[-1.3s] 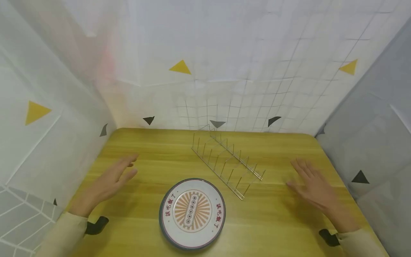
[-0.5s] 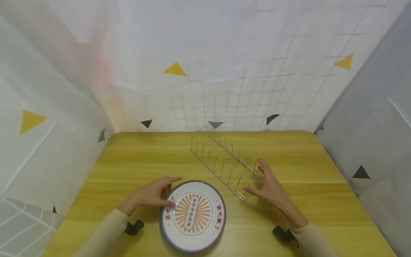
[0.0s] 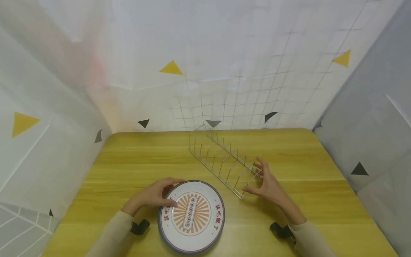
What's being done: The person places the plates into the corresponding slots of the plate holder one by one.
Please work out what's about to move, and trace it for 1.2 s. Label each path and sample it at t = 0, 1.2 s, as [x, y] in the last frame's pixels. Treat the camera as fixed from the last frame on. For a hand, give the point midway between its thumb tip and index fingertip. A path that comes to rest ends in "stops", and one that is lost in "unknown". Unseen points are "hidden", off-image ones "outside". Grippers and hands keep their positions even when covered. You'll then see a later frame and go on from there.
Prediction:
white plate with orange sunburst: [191, 214] [186, 204]
left hand: [185, 193] [185, 179]

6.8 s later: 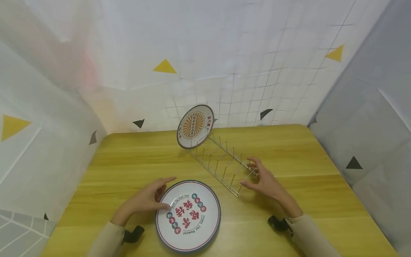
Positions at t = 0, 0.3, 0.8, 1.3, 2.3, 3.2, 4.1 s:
white plate with red characters: [187, 215] [187, 215] [186, 213] [183, 203] [181, 201] [184, 115] [199, 125]
left hand: [178, 193] [185, 191] [185, 190] [183, 179] [185, 174] [178, 98] [201, 108]

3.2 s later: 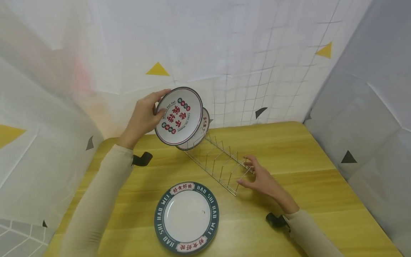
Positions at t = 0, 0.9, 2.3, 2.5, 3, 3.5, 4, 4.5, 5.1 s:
white plate with red characters: [178, 116] [194, 126] [196, 132] stops
teal-rimmed HAO SHI HAO WEI plate: [186, 217] [186, 217] [186, 217] [186, 217] [186, 217] [186, 217] [186, 217] [186, 216] [180, 208]
left hand: [171, 100] [195, 109] [198, 116] [197, 118] [196, 120] [191, 160] [187, 189] [179, 193] [173, 186]

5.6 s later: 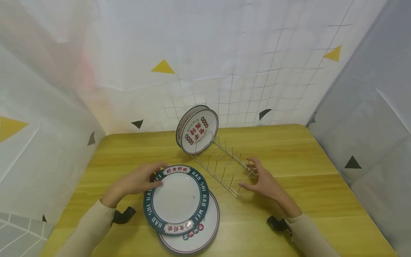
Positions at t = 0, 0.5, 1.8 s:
teal-rimmed HAO SHI HAO WEI plate: [177, 199] [178, 203] [199, 116]
left hand: [171, 177] [177, 178] [194, 101]

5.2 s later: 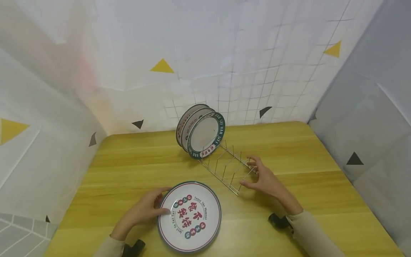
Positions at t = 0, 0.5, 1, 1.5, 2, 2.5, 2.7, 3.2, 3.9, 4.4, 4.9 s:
white plate with red characters: [189, 216] [183, 215] [182, 213] [183, 214] [183, 213] [179, 206] [177, 191] [179, 143] [208, 124] [211, 126] [218, 129]
left hand: [175, 200] [170, 196] [168, 194] [172, 195] [174, 193] [173, 184] [170, 174] [169, 131] [206, 111] [210, 111] [219, 116]

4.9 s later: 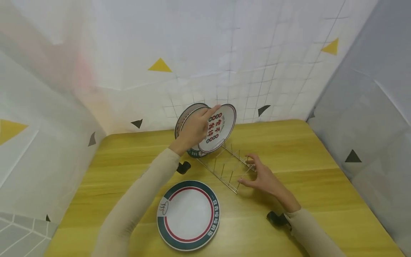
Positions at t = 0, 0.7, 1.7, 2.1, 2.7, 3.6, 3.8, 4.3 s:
white plate with red characters: [216, 128] [210, 140] stops
teal-rimmed plate with red ring: [188, 215] [188, 215] [188, 215] [188, 215] [182, 213] [178, 200] [174, 188] [173, 169]
left hand: [217, 114] [212, 126] [184, 183] [181, 196] [177, 191] [176, 178] [172, 169] [169, 151]

